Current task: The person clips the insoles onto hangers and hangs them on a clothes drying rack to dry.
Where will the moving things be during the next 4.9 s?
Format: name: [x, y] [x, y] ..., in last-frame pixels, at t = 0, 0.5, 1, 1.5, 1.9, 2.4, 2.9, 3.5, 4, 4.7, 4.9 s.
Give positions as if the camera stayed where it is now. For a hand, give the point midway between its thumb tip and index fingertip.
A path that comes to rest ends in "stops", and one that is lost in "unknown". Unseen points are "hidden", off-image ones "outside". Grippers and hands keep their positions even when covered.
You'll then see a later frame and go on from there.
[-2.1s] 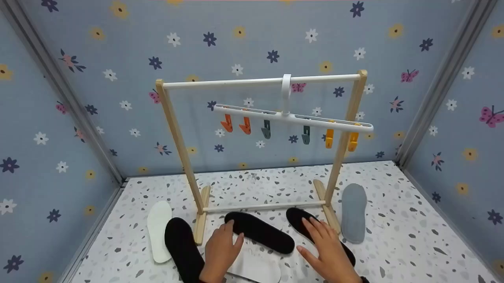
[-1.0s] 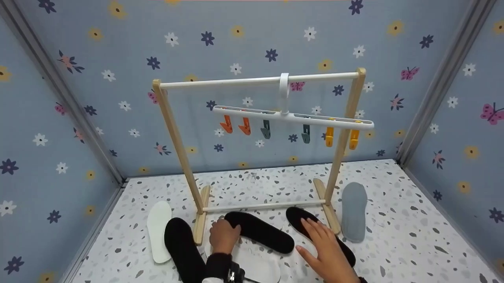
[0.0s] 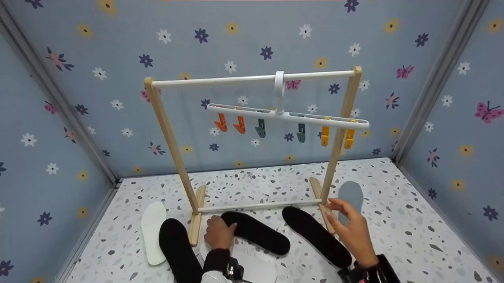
black insole: [257, 232] [256, 231] [256, 231] [257, 231] [261, 225] [274, 215] [295, 209] [316, 203] [317, 197] [324, 190] [328, 189]
left hand: [223, 218] [222, 217] [223, 218] [220, 217] [226, 202] [255, 185] [284, 176] [308, 169] [308, 164] [315, 157] [318, 156]
right hand: [321, 202] [347, 159] [342, 133] stops

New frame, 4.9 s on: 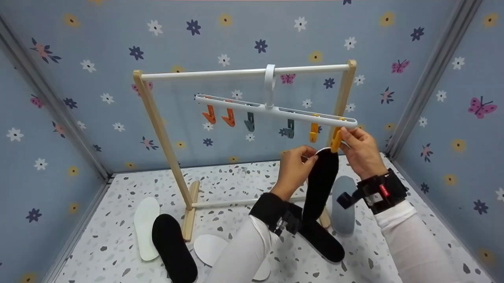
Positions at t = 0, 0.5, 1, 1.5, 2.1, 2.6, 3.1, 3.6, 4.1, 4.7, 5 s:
black insole: [320, 184] [323, 182] [320, 183] [308, 181] stops
left hand: [311, 151] [316, 150] [312, 150] [301, 159] [272, 182] [250, 193] [231, 200] [205, 216] [193, 233] [195, 239] [198, 240]
right hand: [335, 124] [335, 123] [333, 126] [332, 125] [332, 124] [334, 128] [343, 131] [329, 138] [307, 138] [306, 130] [307, 124]

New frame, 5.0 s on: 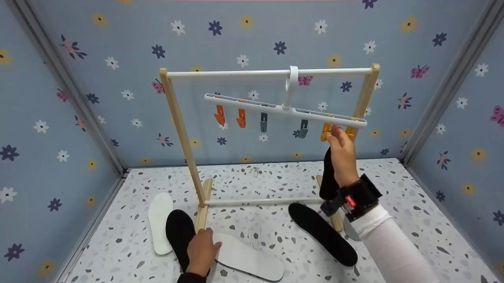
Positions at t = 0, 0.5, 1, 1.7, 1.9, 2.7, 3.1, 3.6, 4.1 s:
white insole: [247, 257] [247, 254] [255, 251] [292, 246] [299, 247] [303, 211] [308, 196] [310, 187] [314, 178]
left hand: [211, 237] [210, 237] [217, 224] [257, 212] [268, 209] [292, 178] [302, 167] [304, 155] [307, 148]

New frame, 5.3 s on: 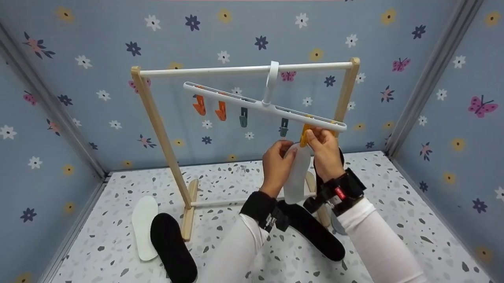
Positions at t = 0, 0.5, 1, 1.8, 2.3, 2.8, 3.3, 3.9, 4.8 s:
left hand: [289, 142] [282, 151] [269, 167] [226, 195] [207, 212] [182, 220] [162, 230] [145, 241] [149, 240]
right hand: [303, 126] [302, 126] [303, 130] [304, 134] [307, 139] [305, 144] [293, 142] [289, 136] [284, 126]

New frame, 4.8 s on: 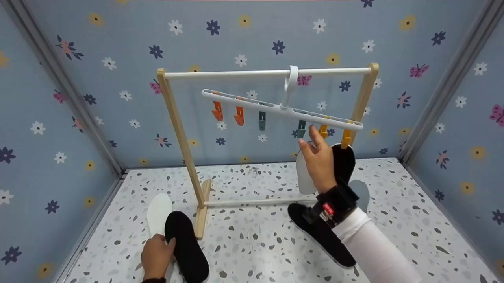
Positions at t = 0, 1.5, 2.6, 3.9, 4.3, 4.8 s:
black insole: [187, 247] [184, 248] [206, 233] [262, 208] [268, 202] [277, 192]
left hand: [163, 237] [162, 236] [184, 215] [243, 190] [251, 186] [260, 176]

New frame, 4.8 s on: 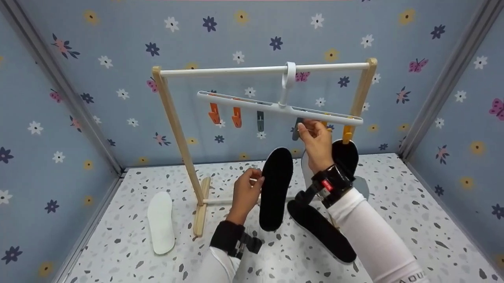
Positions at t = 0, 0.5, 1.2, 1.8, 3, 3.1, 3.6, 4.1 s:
black insole: [276, 189] [282, 184] [284, 181] [287, 180] [291, 168] stops
left hand: [259, 173] [265, 169] [267, 165] [269, 164] [267, 172] [266, 176] [256, 189] [229, 200]
right hand: [294, 120] [294, 120] [294, 120] [295, 120] [295, 121] [296, 121] [296, 127] [299, 131]

